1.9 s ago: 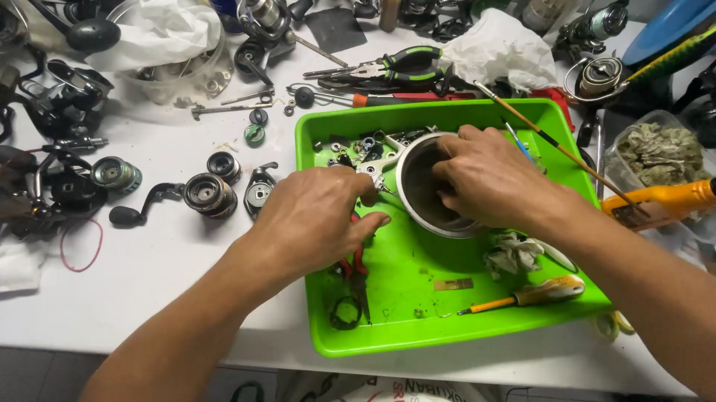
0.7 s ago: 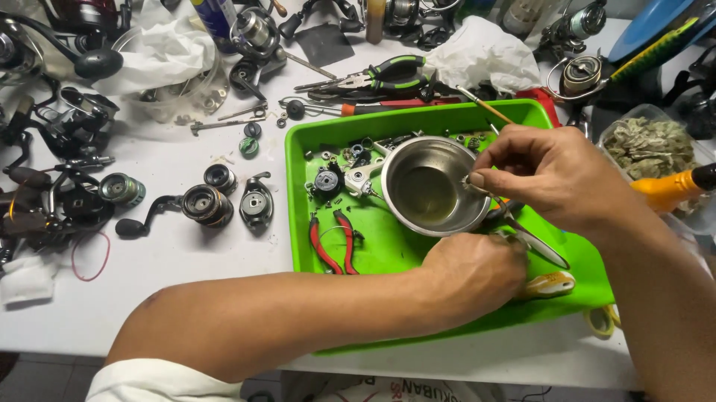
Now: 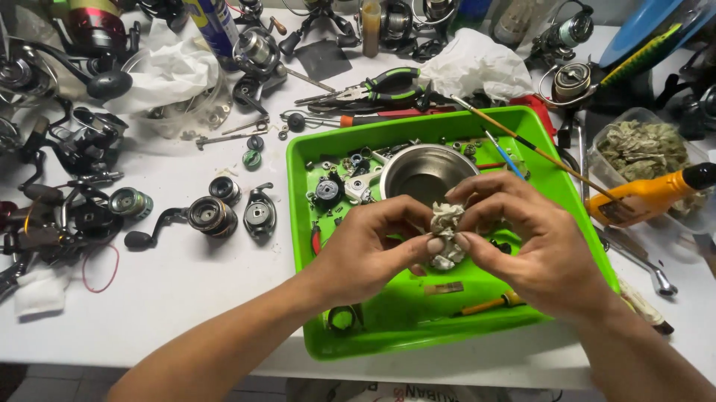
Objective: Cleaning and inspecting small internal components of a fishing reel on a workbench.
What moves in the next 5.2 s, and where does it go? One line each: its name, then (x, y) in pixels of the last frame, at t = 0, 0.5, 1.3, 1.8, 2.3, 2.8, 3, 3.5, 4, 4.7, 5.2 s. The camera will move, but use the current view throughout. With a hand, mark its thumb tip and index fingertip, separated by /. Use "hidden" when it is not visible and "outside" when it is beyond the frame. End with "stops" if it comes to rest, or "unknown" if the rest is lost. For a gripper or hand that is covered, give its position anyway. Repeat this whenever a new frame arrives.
crumpled dirty white tissue: (446, 234) (440, 234) (436, 236) (441, 229) (447, 236) (437, 236) (434, 237) (441, 240) (441, 242) (363, 156) (423, 201)
left hand: (440, 246)/(442, 234) (444, 254)/(429, 242) (427, 246)/(426, 241) (433, 240)/(432, 223) (437, 255)/(430, 216) (430, 236)/(425, 228) (429, 234)/(423, 225) (433, 244)/(431, 219) (434, 248)/(435, 216) (351, 156)/(353, 142) (395, 222)/(408, 204)
right hand: (459, 240)/(462, 235) (444, 238)/(449, 232) (445, 253)/(448, 249) (466, 231)/(452, 212) (466, 237)/(475, 219) (456, 260)/(445, 254) (440, 277)/(436, 261) (448, 250)/(452, 242) (450, 253)/(451, 239) (411, 270)/(413, 264) (436, 232)/(428, 192)

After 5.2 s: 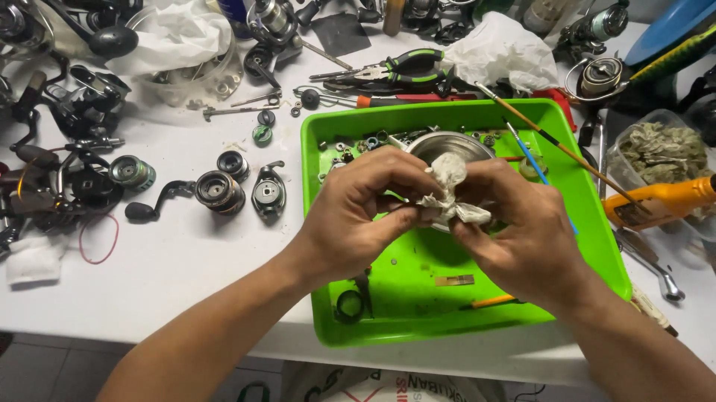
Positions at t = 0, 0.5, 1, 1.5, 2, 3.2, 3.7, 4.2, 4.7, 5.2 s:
crumpled dirty white tissue: (450, 192) (467, 209) (530, 258) (541, 248) stops
tiny metal bearing: (394, 261) (394, 261) (412, 254) (431, 247) (449, 240) (458, 250) (454, 247) (454, 244) (446, 232) (444, 227)
left hand: (418, 213)/(436, 194) (442, 225)/(448, 192) (390, 244)/(386, 250) (387, 252)/(381, 260) (448, 238)/(435, 245) (455, 254)/(449, 263) (448, 250)/(443, 254) (447, 247)/(443, 252) (443, 234)/(435, 239) (438, 229)/(433, 231)
right hand: (456, 225)/(452, 183) (468, 241)/(469, 223) (544, 273)/(542, 245) (488, 271)/(491, 244) (454, 260)/(454, 249) (461, 256)/(460, 254) (456, 247)/(463, 254) (453, 251)/(456, 255) (445, 286)/(458, 278) (449, 309)/(469, 316)

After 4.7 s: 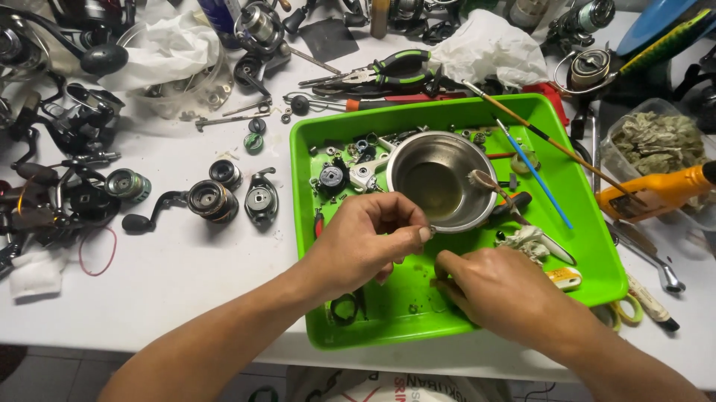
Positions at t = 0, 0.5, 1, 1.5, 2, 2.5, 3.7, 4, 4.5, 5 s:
tiny metal bearing: (432, 230) (427, 226) (439, 246) (435, 237) (436, 242) hidden hidden hidden hidden hidden
small rusty razor blade: (439, 283) (444, 289) (454, 277) (449, 226) (440, 234) stops
left hand: (430, 233)/(423, 237) (423, 228)/(418, 230) (434, 248)/(429, 247) (430, 240)/(426, 245) (436, 245)/(430, 250) (433, 248)/(427, 254) (441, 251)/(434, 255) stops
right hand: (442, 284)/(454, 275) (435, 307)/(454, 313) (455, 285)/(467, 281) (459, 237)/(461, 222) (443, 246)/(447, 239) (443, 245)/(449, 242) (443, 241)/(452, 237) stops

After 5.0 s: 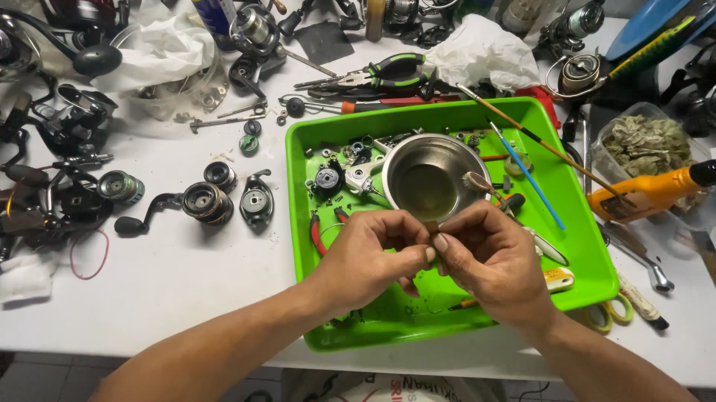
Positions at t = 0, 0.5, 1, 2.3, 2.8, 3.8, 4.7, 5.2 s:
left hand: (431, 253)/(430, 254) (424, 239)/(420, 244) (429, 248)/(427, 250) (429, 235)/(422, 240) (432, 240)/(425, 245) (423, 242)/(423, 249) (426, 243)/(427, 246) (428, 246)/(429, 250)
right hand: (437, 245)/(443, 237) (444, 234)/(449, 230) (436, 240)/(442, 232) (449, 232)/(454, 229) (438, 238)/(444, 240) (438, 244)/(440, 239) (433, 246)/(439, 246) (433, 247)/(440, 247)

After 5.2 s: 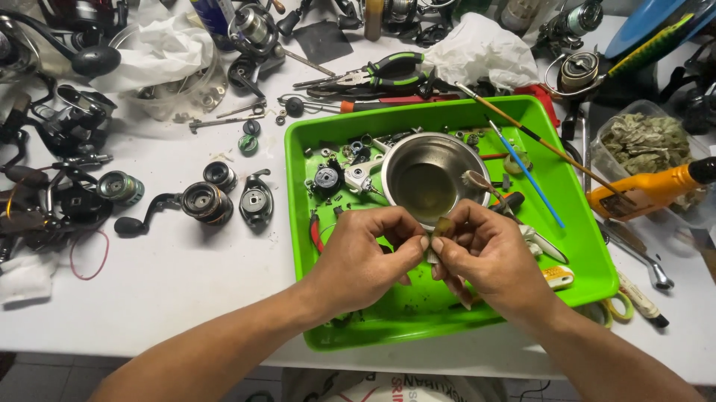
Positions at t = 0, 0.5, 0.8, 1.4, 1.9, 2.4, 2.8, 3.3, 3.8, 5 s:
tiny metal bearing: (430, 238) (428, 243) (430, 241) (431, 248) stops
small rusty razor blade: (439, 239) (454, 225) (439, 243) (439, 250) (437, 255) (439, 253) (438, 257) (438, 255) (445, 249) (438, 256)
left hand: (427, 243)/(428, 248) (423, 248)/(425, 254) (427, 248)/(425, 252) (428, 251)/(428, 258) (425, 253)/(427, 260) stops
right hand: (432, 245)/(439, 245) (449, 227)/(451, 229) (434, 247)/(431, 249) (434, 252)/(434, 257) (431, 259)/(432, 263) (431, 253)/(432, 258) (432, 260)/(431, 262) (433, 258)/(431, 260) (438, 250)/(437, 252) (430, 260)/(433, 265)

